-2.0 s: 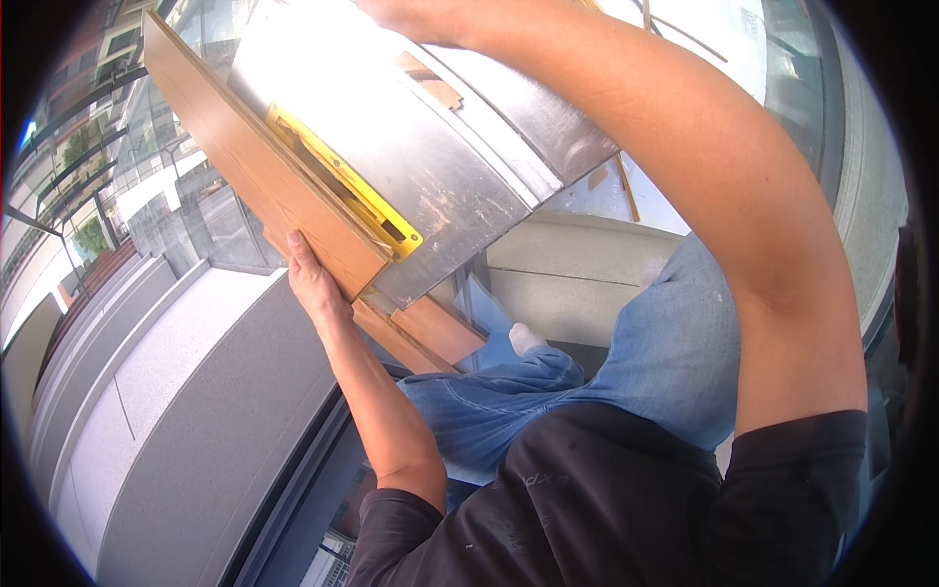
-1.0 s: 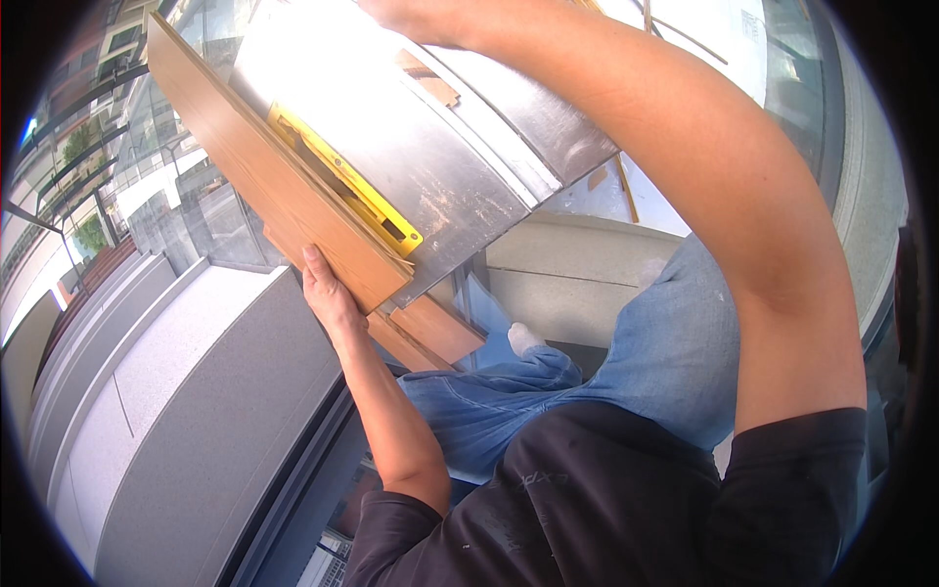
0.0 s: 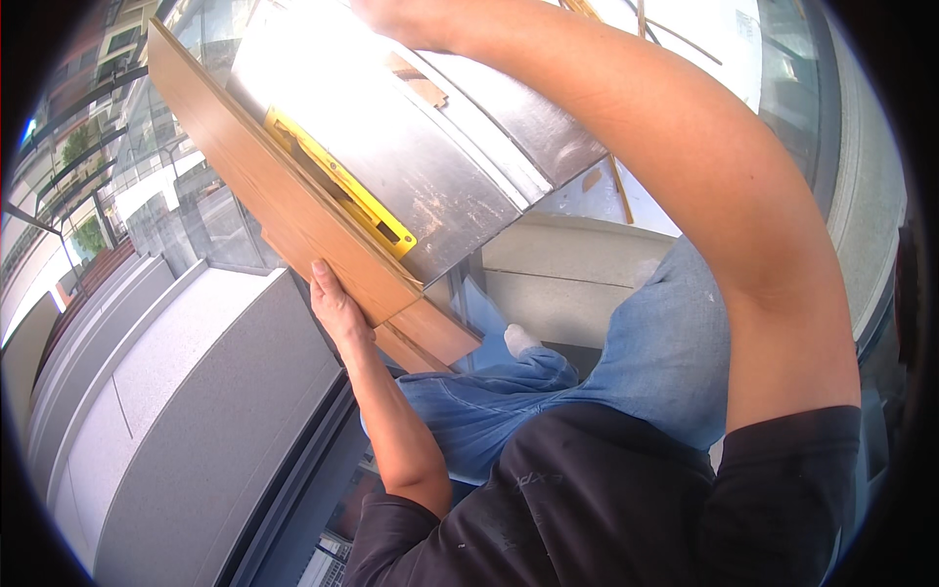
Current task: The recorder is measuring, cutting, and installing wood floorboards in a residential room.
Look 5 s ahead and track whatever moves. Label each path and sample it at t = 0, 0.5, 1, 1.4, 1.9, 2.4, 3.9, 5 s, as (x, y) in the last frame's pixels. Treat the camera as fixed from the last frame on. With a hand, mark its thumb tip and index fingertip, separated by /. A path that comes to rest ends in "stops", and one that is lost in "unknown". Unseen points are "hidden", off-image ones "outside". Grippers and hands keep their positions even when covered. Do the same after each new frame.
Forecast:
wide brown wood floorboard: (271, 189) (276, 195) (279, 199) (266, 184) (264, 181) (273, 188) (289, 210) (301, 222)
left hand: (313, 265)/(333, 252) (321, 270)/(336, 257) (327, 276)/(340, 260) (307, 260)/(331, 246) (302, 254)/(325, 244) (314, 267)/(335, 253) (341, 293)/(358, 280) (367, 310)/(374, 296)

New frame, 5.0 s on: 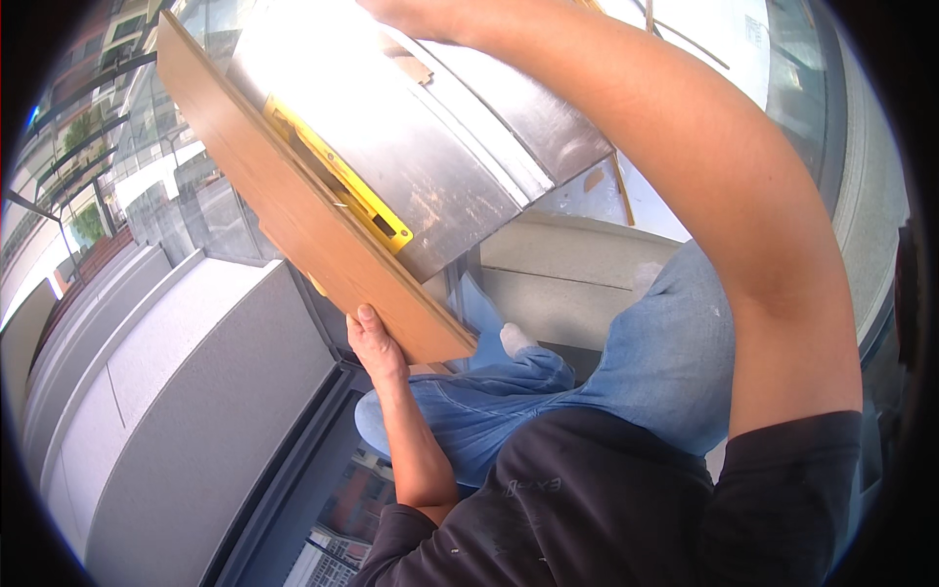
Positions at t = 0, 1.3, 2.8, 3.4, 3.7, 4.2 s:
wide brown wood floorboard: (296, 216) (292, 221) (303, 221) (313, 231) (319, 235) (326, 245)
left hand: (361, 307)/(368, 293) (372, 315)/(384, 305) (268, 207)/(284, 201) (277, 217)/(295, 213) (283, 224)/(297, 220) (289, 232)/(307, 234)
right hand: outside (443, 348)/(487, 342) (463, 363)/(498, 355) (476, 376)/(507, 362) (476, 382)/(510, 366) (466, 366)/(493, 351)

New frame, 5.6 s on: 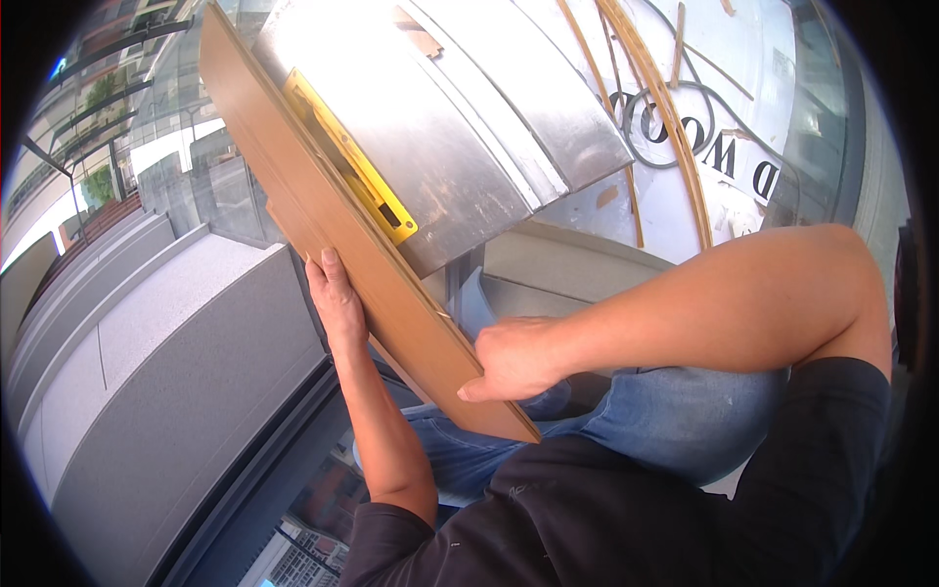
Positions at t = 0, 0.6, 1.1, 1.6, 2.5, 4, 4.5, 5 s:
wide brown wood floorboard: (343, 245) (352, 254) (349, 250) (341, 243) (341, 240) (347, 252) (360, 264) (368, 276)
left hand: (320, 251)/(333, 243) (328, 259)/(338, 250) (285, 188)/(299, 182) (290, 195)/(299, 192) (299, 196)/(290, 198) (322, 225)/(301, 223) (330, 242)/(310, 235) (342, 252)/(312, 243)
right hand: (468, 394)/(503, 374) (475, 385)/(505, 380) (473, 383)/(504, 377) (474, 390)/(506, 388) (471, 389)/(506, 393) (492, 414)/(521, 418) (503, 426)/(532, 429) (510, 434)/(537, 436)

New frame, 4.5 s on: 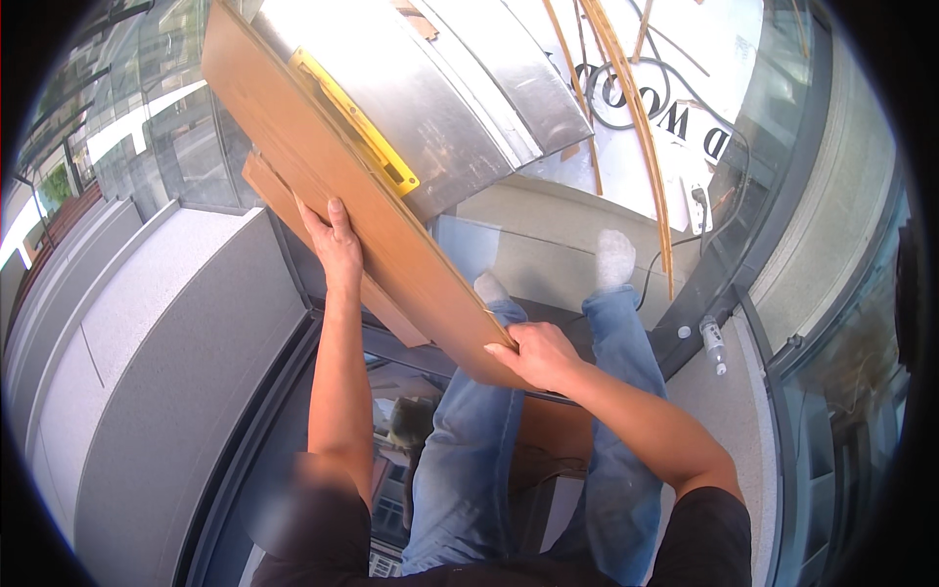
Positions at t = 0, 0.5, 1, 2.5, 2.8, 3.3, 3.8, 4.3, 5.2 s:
wide brown wood floorboard: (359, 216) (367, 226) (378, 239) (403, 269) (410, 277) (417, 282) (421, 290) (426, 299) (443, 319)
left hand: (331, 198)/(306, 195) (343, 206)/(308, 202) (354, 219)/(320, 212) (391, 261)/(348, 252) (400, 272)/(354, 260) (410, 283)/(361, 271) (420, 294)/(368, 278) (430, 306)/(376, 289) (452, 328)/(398, 307)
right hand: (492, 348)/(515, 351) (498, 355)/(520, 357) (507, 363)/(530, 366) (526, 387)/(544, 389) (529, 394)/(545, 393) (532, 399)/(544, 396) (535, 404)/(546, 398) (542, 410)/(554, 404) (554, 425)/(567, 416)

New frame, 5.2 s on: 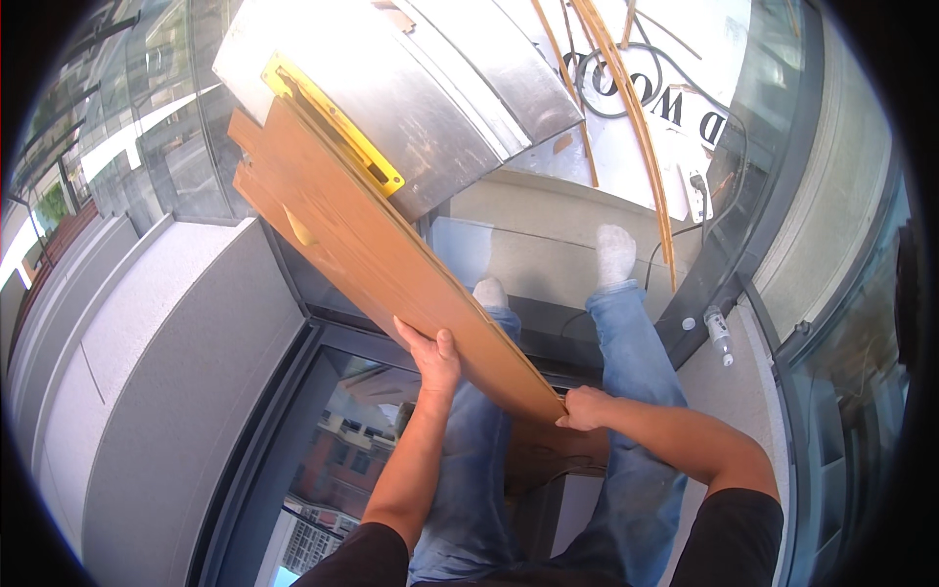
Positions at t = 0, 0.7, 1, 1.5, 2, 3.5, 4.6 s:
wide brown wood floorboard: (440, 321) (451, 330) (432, 331) (301, 364) (274, 304) hidden hidden
long thin wood offcut strip: hidden hidden (447, 250) (596, 193) outside hidden hidden
left hand: (449, 331)/(393, 312) (458, 343)/(403, 323) (398, 329)/(424, 316) (269, 362)/(307, 350) (279, 300)/(295, 290) unknown
right hand: (559, 425)/(572, 415) (561, 429)/(578, 419) (548, 421)/(554, 410) (609, 424)/(598, 417) outside unknown

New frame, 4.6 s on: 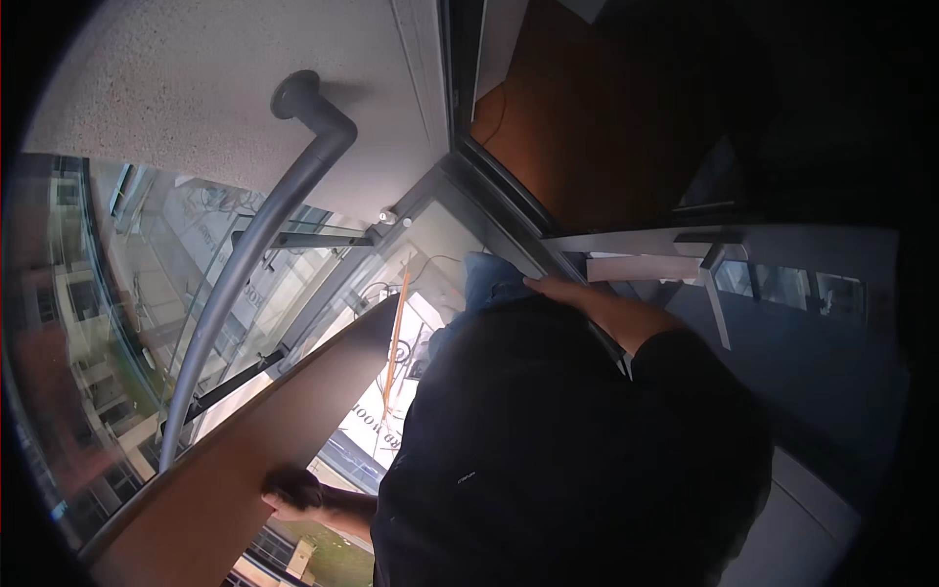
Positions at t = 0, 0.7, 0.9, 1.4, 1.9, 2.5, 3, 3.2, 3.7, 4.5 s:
wide brown wood floorboard: (249, 455) outside outside outside outside outside outside outside outside outside
left hand: (265, 497)/(242, 473) outside/(505, 1) outside outside outside outside outside outside outside outside
right hand: (521, 278)/(533, 289) (588, 304)/(576, 310) (595, 250)/(582, 257) (650, 137)/(640, 146) (676, 53)/(673, 60) outside outside outside outside outside

